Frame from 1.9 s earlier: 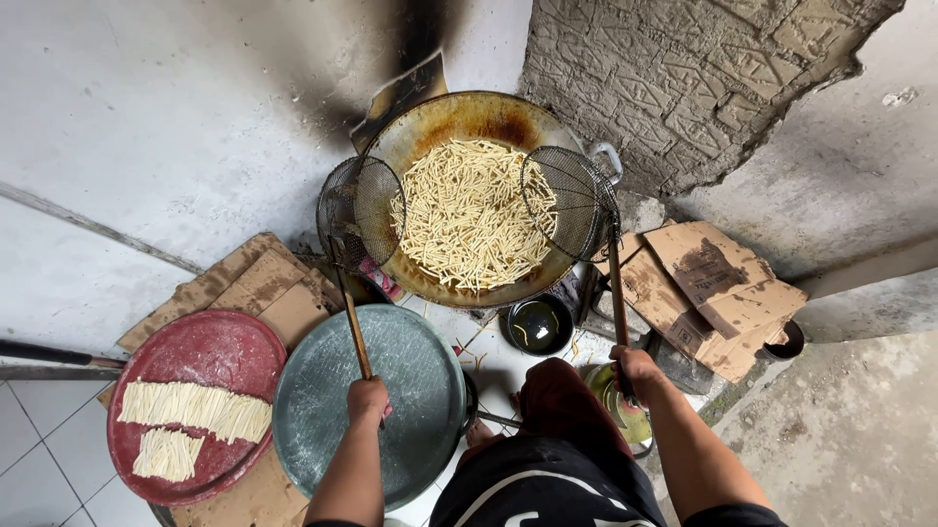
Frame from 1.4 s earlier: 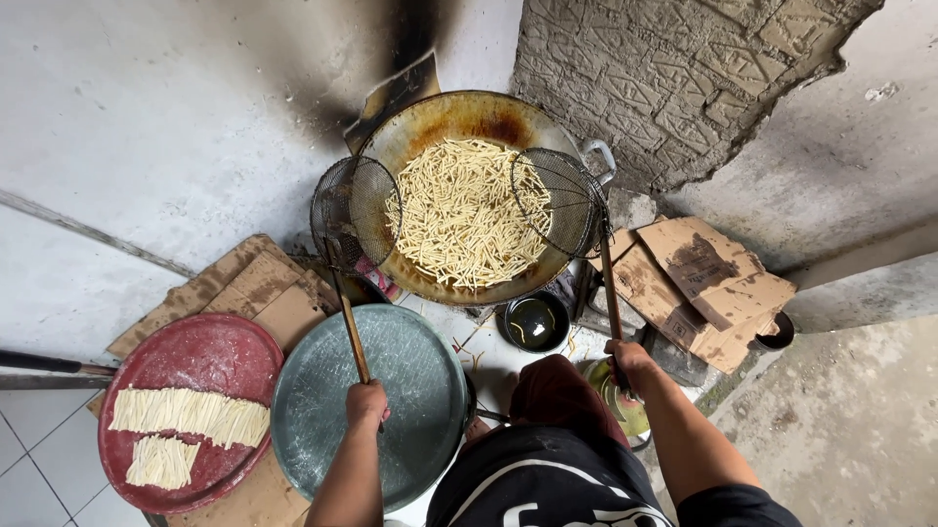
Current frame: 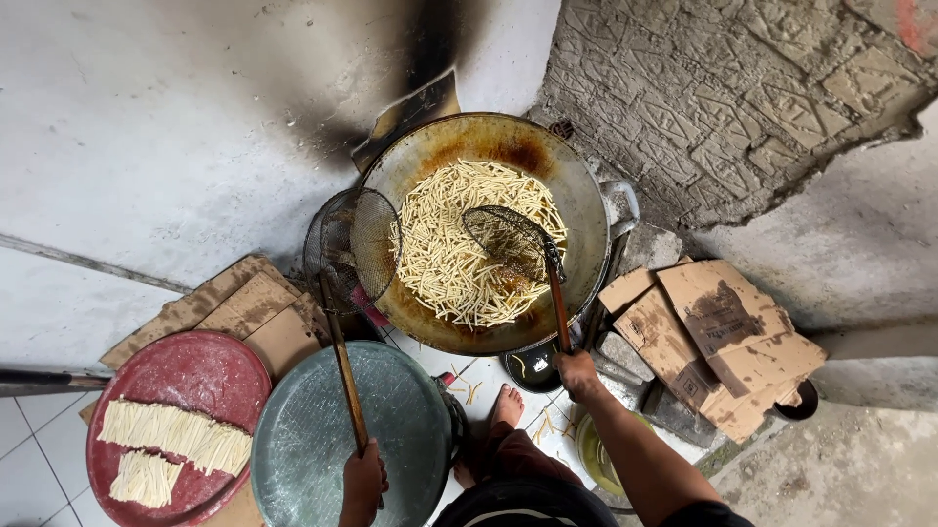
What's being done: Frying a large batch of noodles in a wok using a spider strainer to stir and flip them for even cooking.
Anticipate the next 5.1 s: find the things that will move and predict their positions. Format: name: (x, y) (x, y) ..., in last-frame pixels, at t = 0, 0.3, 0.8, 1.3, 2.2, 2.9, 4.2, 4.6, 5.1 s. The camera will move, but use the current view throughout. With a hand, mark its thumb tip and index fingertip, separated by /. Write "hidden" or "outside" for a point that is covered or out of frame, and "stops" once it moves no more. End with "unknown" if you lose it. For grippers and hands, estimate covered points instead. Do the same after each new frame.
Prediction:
fine-mesh spider strainer with wooden handle: (352, 252) (354, 225) (344, 205) (335, 225) (340, 230) (345, 226) (351, 207) (351, 200) (363, 201)
wire spider strainer with reddish wooden handle: (514, 243) (509, 196) (496, 137) (474, 213) (481, 237) (450, 238) (526, 145) (530, 155) (490, 190)
left hand: (372, 438)/(376, 453) (378, 423)/(389, 436) (380, 421)/(384, 439) (373, 432)/(377, 449) (377, 444)/(380, 454) (377, 447)/(376, 460) (378, 413)/(379, 424) (378, 411)/(379, 420) (384, 393)/(386, 401)
right hand: (554, 362)/(555, 363) (564, 335)/(571, 327) (529, 246)/(533, 250) (549, 315)/(550, 323) (543, 353)/(544, 349) (501, 361)/(501, 363) (556, 269)/(558, 267) (555, 250)/(552, 252) (551, 315)/(560, 295)

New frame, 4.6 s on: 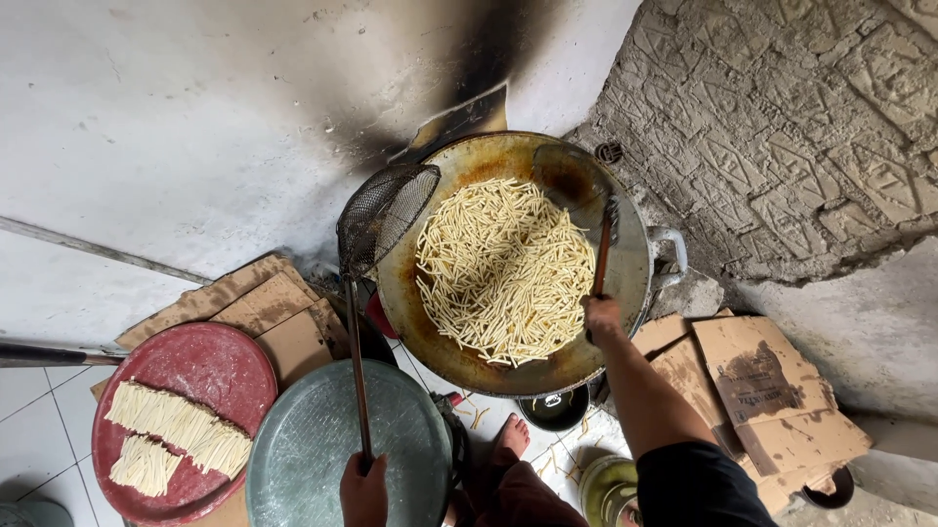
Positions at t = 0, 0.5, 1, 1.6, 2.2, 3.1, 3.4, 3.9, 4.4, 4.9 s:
fine-mesh spider strainer with wooden handle: (383, 224) (396, 227) (392, 225) (390, 205) (418, 211) (411, 209) (423, 210) (425, 212) (431, 229) (400, 205)
wire spider strainer with reddish wooden handle: (579, 190) (533, 233) (558, 161) (484, 244) (559, 236) (537, 236) (596, 203) (609, 228) (532, 277) (492, 269)
batch of golden noodle sticks: (504, 269) (499, 282) (495, 274) (499, 302) (510, 297) (508, 300) (514, 285) (511, 278) (481, 285) (461, 286)
left hand: (382, 457)/(382, 466) (390, 439)/(392, 446) (389, 451)/(389, 464) (382, 416)/(382, 429) (395, 400)/(391, 406) (392, 387)/(388, 395) (398, 382)/(392, 389) (408, 382)/(401, 391) (416, 389)/(408, 397) (384, 382)/(376, 386)
right hand: (591, 296)/(588, 298) (581, 382)/(593, 357) (572, 277)/(580, 269) (557, 366)/(561, 344) (634, 397)/(640, 364) (586, 377)/(596, 355) (619, 340)/(632, 325) (628, 344)/(635, 337) (531, 383)/(542, 381) (503, 424)/(516, 409)

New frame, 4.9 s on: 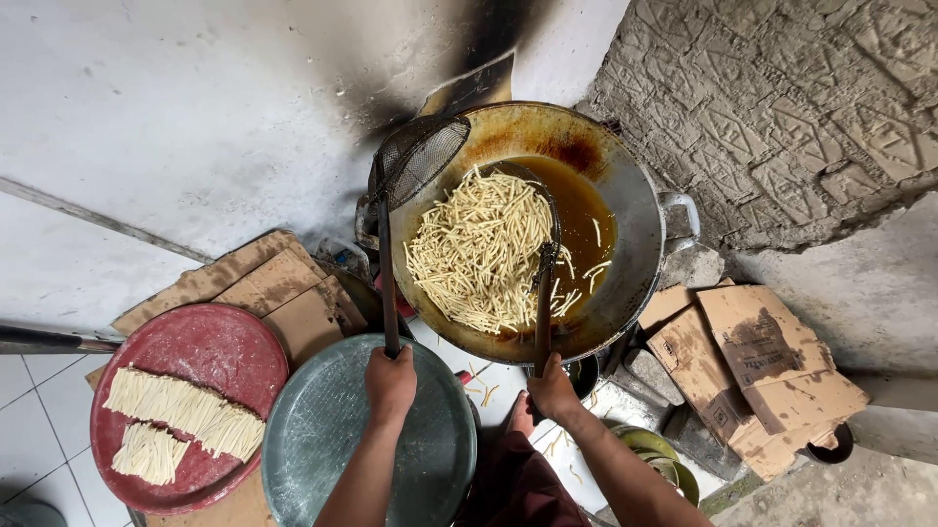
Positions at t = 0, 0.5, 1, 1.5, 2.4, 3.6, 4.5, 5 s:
fine-mesh spider strainer with wooden handle: (416, 162) (404, 193) (405, 196) (418, 204) (410, 204) (430, 189) (452, 180) (485, 102)
wire spider strainer with reddish wooden handle: (510, 230) (481, 230) (476, 248) (478, 286) (510, 263) (543, 179) (569, 184) (597, 119)
batch of golden noodle sticks: (479, 249) (459, 270) (465, 282) (484, 258) (513, 220) (530, 226) (539, 247) (521, 299)
left hand: (406, 346)/(396, 353) (398, 362)/(390, 370) (398, 363)/(394, 371) (404, 375)/(398, 383) (406, 379)/(402, 389) (432, 368)/(430, 380) (446, 385)/(443, 390) (423, 389)/(412, 384)
right hand: (529, 385)/(540, 371) (515, 414)/(534, 382) (537, 445)/(548, 408) (575, 509)/(583, 454) (575, 406)/(575, 366) (605, 333)/(609, 289) (625, 339)/(640, 321) (636, 407)/(666, 382)

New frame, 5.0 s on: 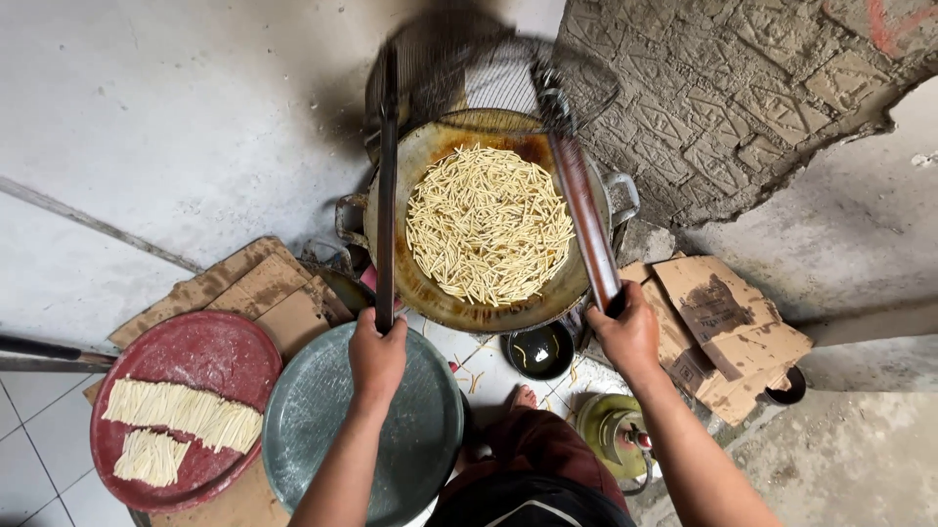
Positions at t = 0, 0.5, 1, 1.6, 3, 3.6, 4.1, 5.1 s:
fine-mesh spider strainer with wooden handle: (432, 81) (452, 139) (441, 169) (434, 174) (402, 234) (408, 237) (391, 235) (392, 238)
wire spider strainer with reddish wooden handle: (520, 88) (511, 201) (525, 226) (523, 246) (589, 265) (559, 263) (538, 271) (527, 276)
left hand: (405, 320)/(396, 321) (409, 344)/(401, 347) (411, 364)/(401, 369) (399, 369)/(395, 373) (379, 397)/(376, 403) (376, 391)/(377, 393) (374, 390)/(375, 408) (363, 411)/(366, 424)
right hand: (581, 315)/(604, 296) (539, 361)/(560, 352) (550, 367)/(569, 364) (562, 398)/(569, 392) (606, 433)/(599, 430) (587, 427)/(586, 436) (586, 430)/(588, 439) (587, 436)/(593, 454)

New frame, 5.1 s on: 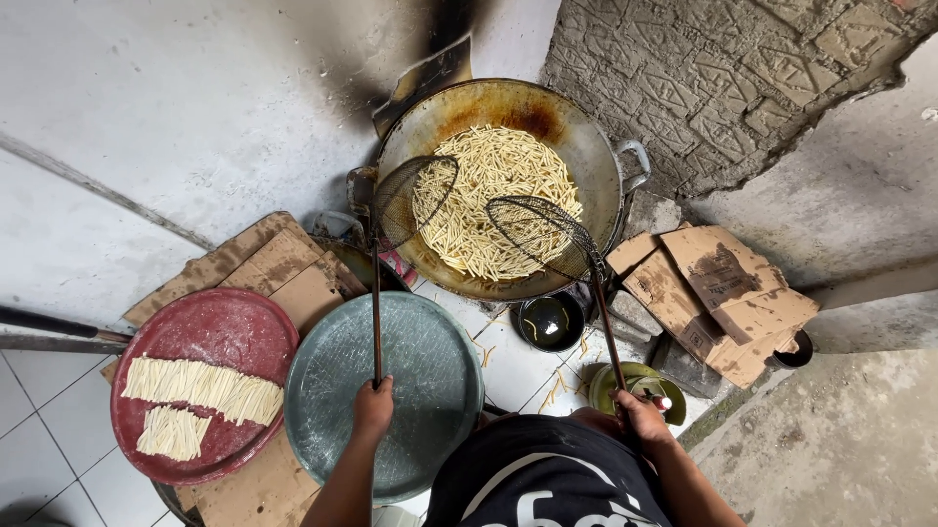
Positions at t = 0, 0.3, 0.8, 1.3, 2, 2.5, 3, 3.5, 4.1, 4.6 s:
fine-mesh spider strainer with wooden handle: (410, 203) (405, 199) (394, 196) (393, 200) (401, 199) (396, 198) (401, 197) (396, 198) stops
wire spider strainer with reddish wooden handle: (547, 239) (546, 238) (543, 240) (564, 232) (576, 227) stops

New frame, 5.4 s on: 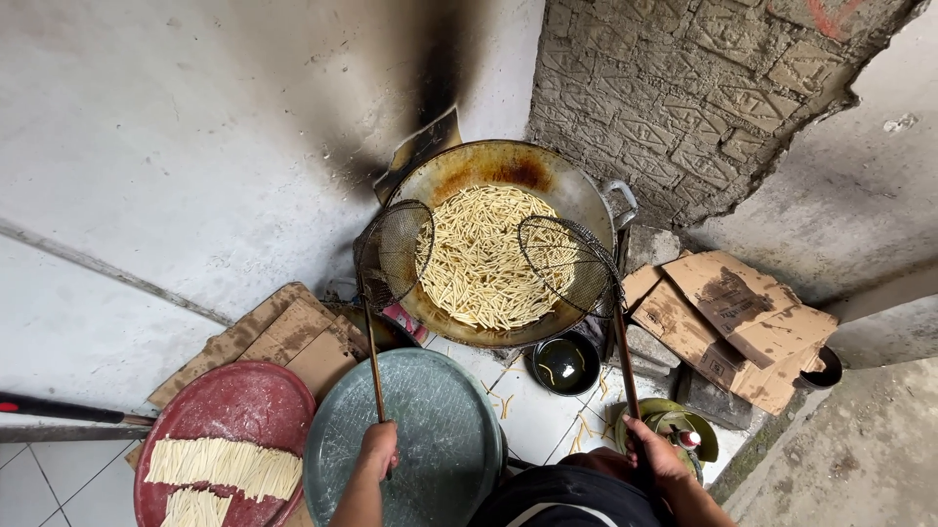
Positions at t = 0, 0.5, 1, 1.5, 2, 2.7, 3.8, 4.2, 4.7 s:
wire spider strainer with reddish wooden handle: (572, 266) (578, 263) (599, 257) (596, 256) (588, 261) (584, 264) (577, 263) (559, 271) (530, 294)
left hand: (390, 425)/(401, 429) (398, 419)/(405, 426) (399, 408)/(403, 415) (403, 411)/(405, 421) (401, 410)/(404, 424) (397, 418)/(404, 431) (395, 420)/(395, 431) stops
right hand: (623, 416)/(630, 432) (623, 417)/(631, 436) (644, 410)/(650, 426) (651, 401)/(657, 420) (641, 403)/(646, 422) (633, 410)/(638, 426) (630, 410)/(635, 426) (625, 417)/(633, 430) (618, 433)/(620, 432)

